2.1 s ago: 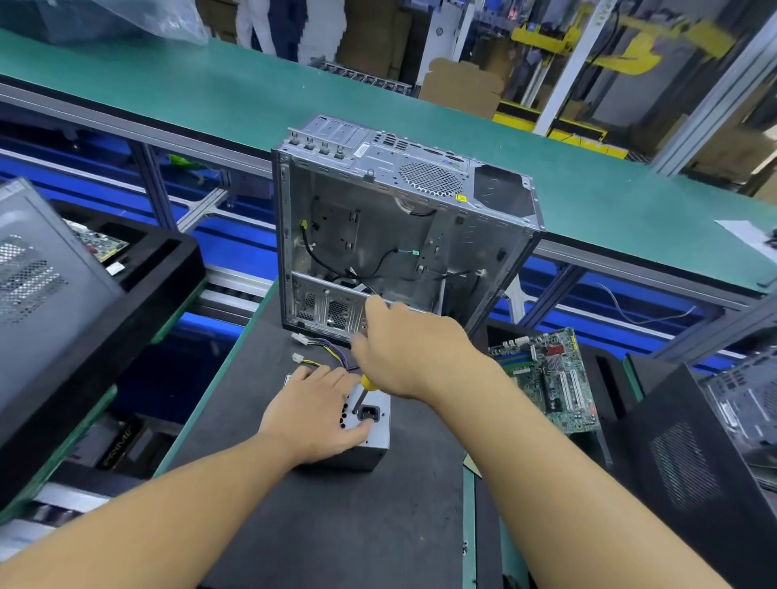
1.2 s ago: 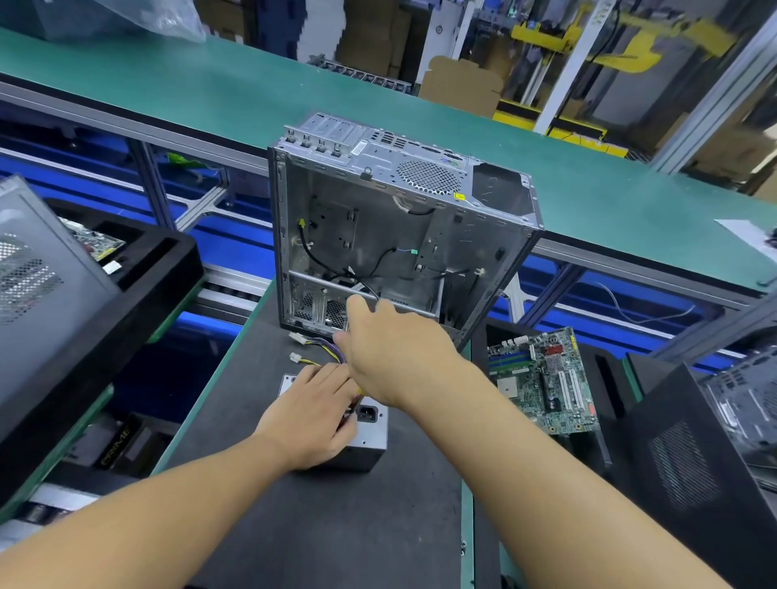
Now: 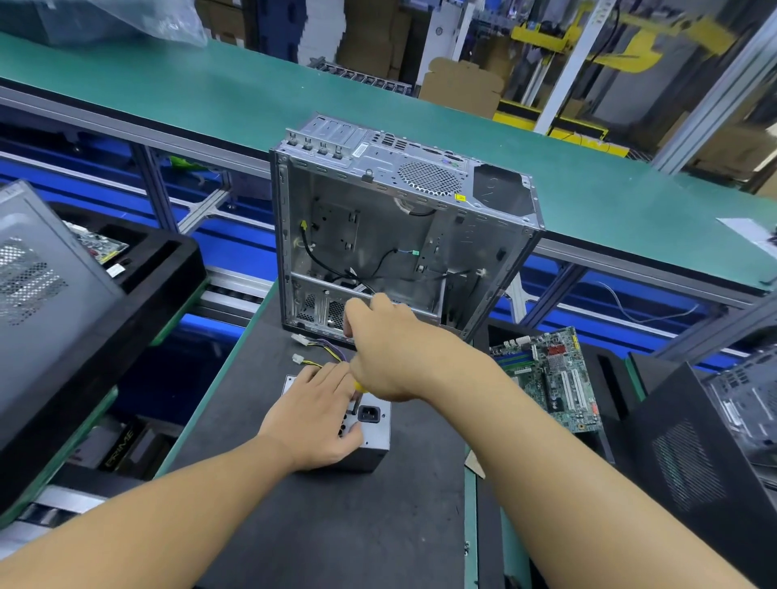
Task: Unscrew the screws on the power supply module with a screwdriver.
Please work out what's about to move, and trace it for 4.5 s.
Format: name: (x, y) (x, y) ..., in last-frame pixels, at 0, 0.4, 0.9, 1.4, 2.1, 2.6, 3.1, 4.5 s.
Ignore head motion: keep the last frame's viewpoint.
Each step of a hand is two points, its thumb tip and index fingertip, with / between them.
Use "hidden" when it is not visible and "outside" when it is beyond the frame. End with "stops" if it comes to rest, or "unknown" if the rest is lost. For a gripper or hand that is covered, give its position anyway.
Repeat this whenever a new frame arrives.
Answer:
green and yellow screwdriver: (361, 389) (359, 388) (357, 392) (363, 388) (357, 396) (369, 381) (371, 373) (588, 418)
left hand: (353, 424)/(345, 407) (354, 423)/(345, 406) (354, 420)/(345, 404) (354, 422)/(347, 403) (350, 415)/(345, 408) (355, 415)/(351, 412) (351, 418)/(349, 420) (533, 490)/(536, 492)
right hand: (366, 356)/(360, 339) (369, 359)/(362, 342) (358, 364)/(362, 346) (344, 336)/(369, 334) (354, 359)/(349, 344) (367, 339)/(362, 334) (364, 328)/(359, 329) (606, 375)/(607, 380)

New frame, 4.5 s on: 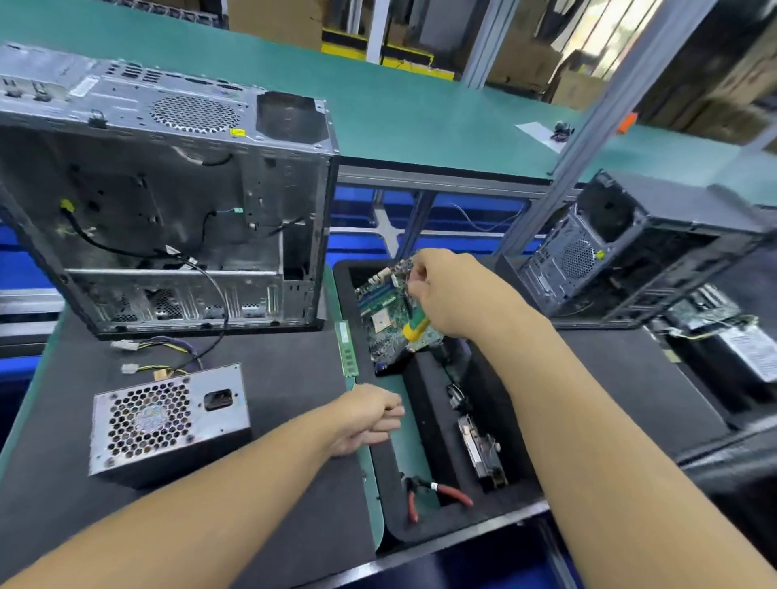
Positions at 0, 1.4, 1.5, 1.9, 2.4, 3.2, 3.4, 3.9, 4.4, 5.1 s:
green and yellow screwdriver: (414, 325) (210, 324) (195, 322) (152, 326) (122, 336) (124, 340) (127, 338) (125, 337) (122, 338) (139, 330)
gray metal power supply module: (170, 423) (147, 427) (139, 429) (120, 426) (112, 426) (101, 428) (107, 424) (117, 419) (122, 419) (133, 421)
left hand: (399, 403)/(399, 403) (178, 375)/(189, 354) (171, 394)/(180, 363) (178, 379)/(182, 371) (178, 372)/(182, 369) (178, 372)/(184, 363) (181, 372)/(185, 366) (178, 373)/(183, 367) (182, 369)/(182, 358) (197, 379)/(186, 366)
right hand: (419, 283)/(422, 287) (180, 274)/(196, 281) (163, 258)/(184, 270) (130, 271)/(152, 284) (111, 300)/(114, 306) (106, 298)/(134, 297) (112, 307)/(138, 302) (104, 297)/(137, 290) (106, 281)/(136, 281) (118, 297)/(141, 283)

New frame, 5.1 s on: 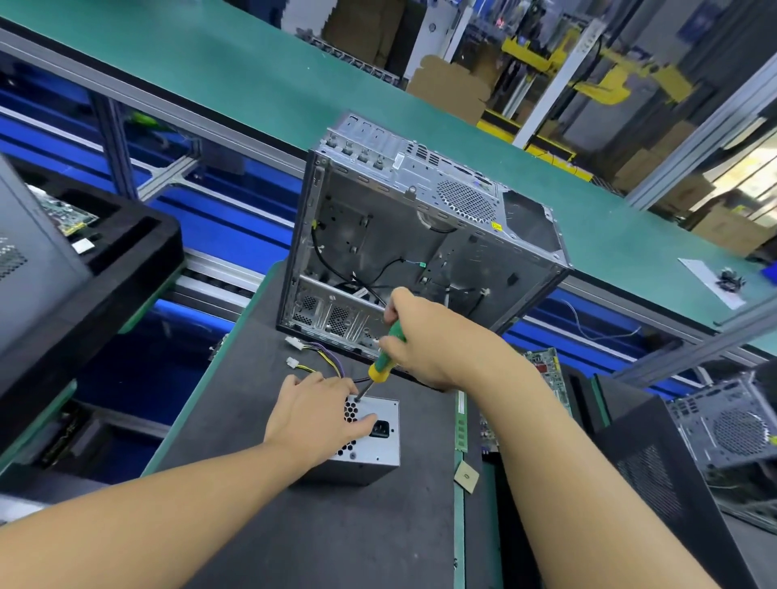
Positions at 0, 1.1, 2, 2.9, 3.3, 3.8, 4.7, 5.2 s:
right hand: (380, 334)/(394, 327) (377, 337)/(393, 334) (372, 323)/(404, 330) (372, 341)/(395, 333) (383, 341)/(391, 328) (375, 319)/(416, 336) (376, 326)/(408, 335) (365, 324)/(396, 333)

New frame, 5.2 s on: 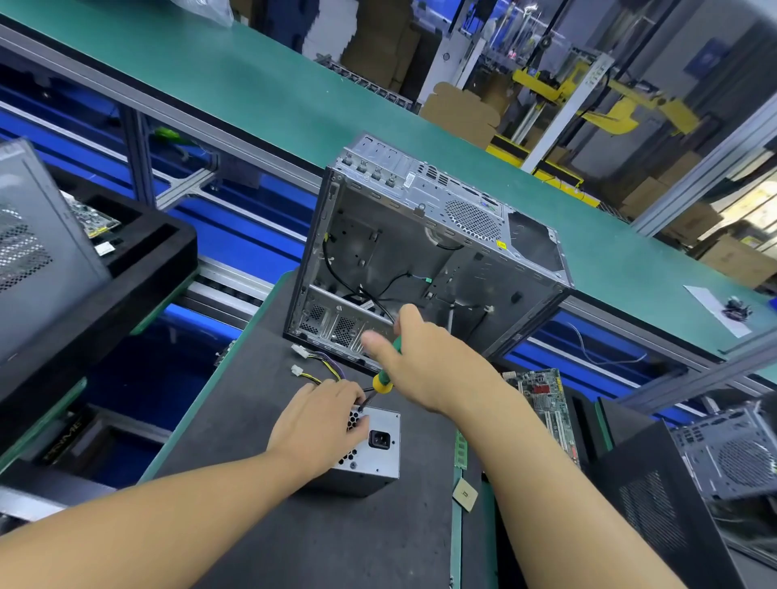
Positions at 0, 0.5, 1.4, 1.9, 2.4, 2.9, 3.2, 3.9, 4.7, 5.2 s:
right hand: (371, 332)/(400, 343) (378, 333)/(408, 342) (383, 351)/(391, 336) (389, 354)/(394, 339) (386, 358)/(392, 342) (378, 347)/(393, 333) (383, 362)/(380, 338) (382, 333)/(397, 328) (378, 344)/(392, 330) (378, 334)/(394, 333)

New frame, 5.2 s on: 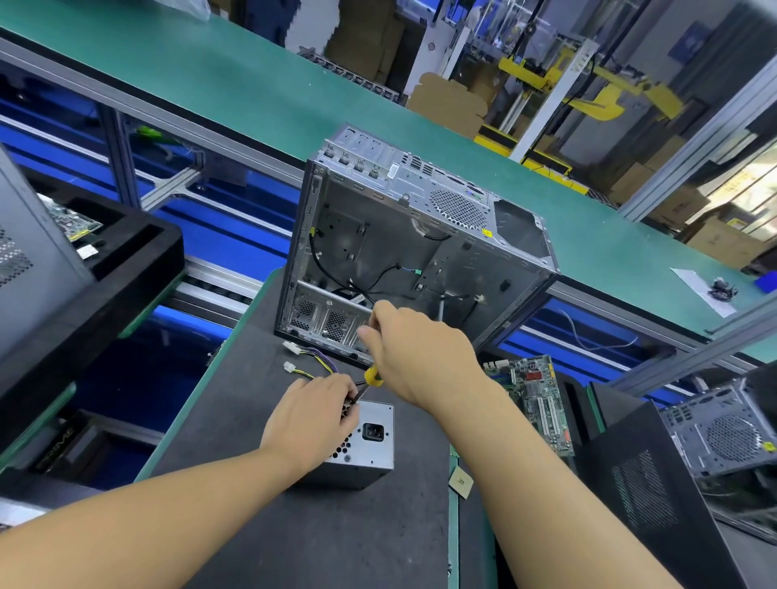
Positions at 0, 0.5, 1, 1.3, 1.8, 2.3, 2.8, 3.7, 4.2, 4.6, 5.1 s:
green and yellow screwdriver: (374, 375) (372, 374) (374, 380) (372, 379) (441, 357) (577, 446) (663, 558) (417, 392) (386, 396) (390, 399) (388, 407)
gray metal power supply module: (346, 443) (346, 445) (346, 444) (346, 444) (336, 433) (336, 433) (336, 433) (338, 441) (336, 416) stops
left hand: (355, 399)/(350, 397) (354, 400)/(351, 397) (354, 403)/(350, 398) (353, 400)/(350, 397) (345, 377)/(346, 382) (476, 477)/(477, 482) (546, 508)/(530, 509) (337, 470)/(376, 388) (353, 450)/(354, 424) (358, 435)/(353, 431) (362, 452)/(368, 417)
right hand: (366, 326)/(382, 324) (374, 326)/(384, 324) (381, 330)/(385, 324) (376, 340)/(383, 324) (456, 323)/(456, 330) (602, 410)/(604, 412) (681, 516)/(684, 520) (411, 352)/(428, 349) (380, 363)/(392, 362) (387, 364)/(401, 362) (380, 370)/(410, 371)

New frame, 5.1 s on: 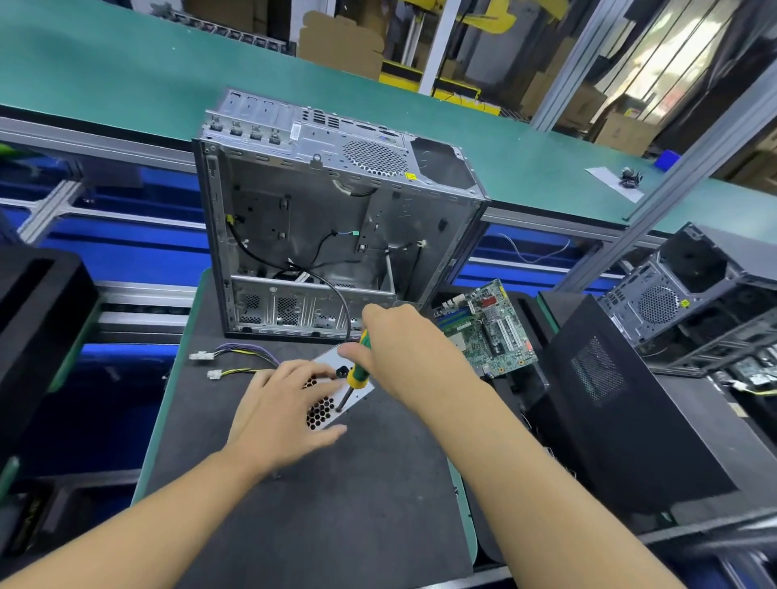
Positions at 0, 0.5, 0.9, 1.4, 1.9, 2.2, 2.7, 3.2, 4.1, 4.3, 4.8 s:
left hand: (347, 422)/(344, 387) (353, 404)/(318, 351) (350, 404)/(314, 355) (348, 406)/(313, 365) (346, 406)/(310, 372) (346, 406)/(313, 376) (348, 406)/(314, 371) (345, 404)/(308, 385) (346, 404)/(311, 376) (346, 405)/(312, 367) (344, 406)/(310, 377)
right hand: (341, 342)/(370, 334) (351, 351)/(355, 349) (358, 346)/(365, 333) (350, 352)/(356, 340) (345, 337)/(361, 332) (341, 342)/(349, 329) (368, 345)/(352, 326) (337, 336)/(354, 324) (347, 327)/(352, 318) (353, 324)/(366, 310) (349, 328)/(363, 317)

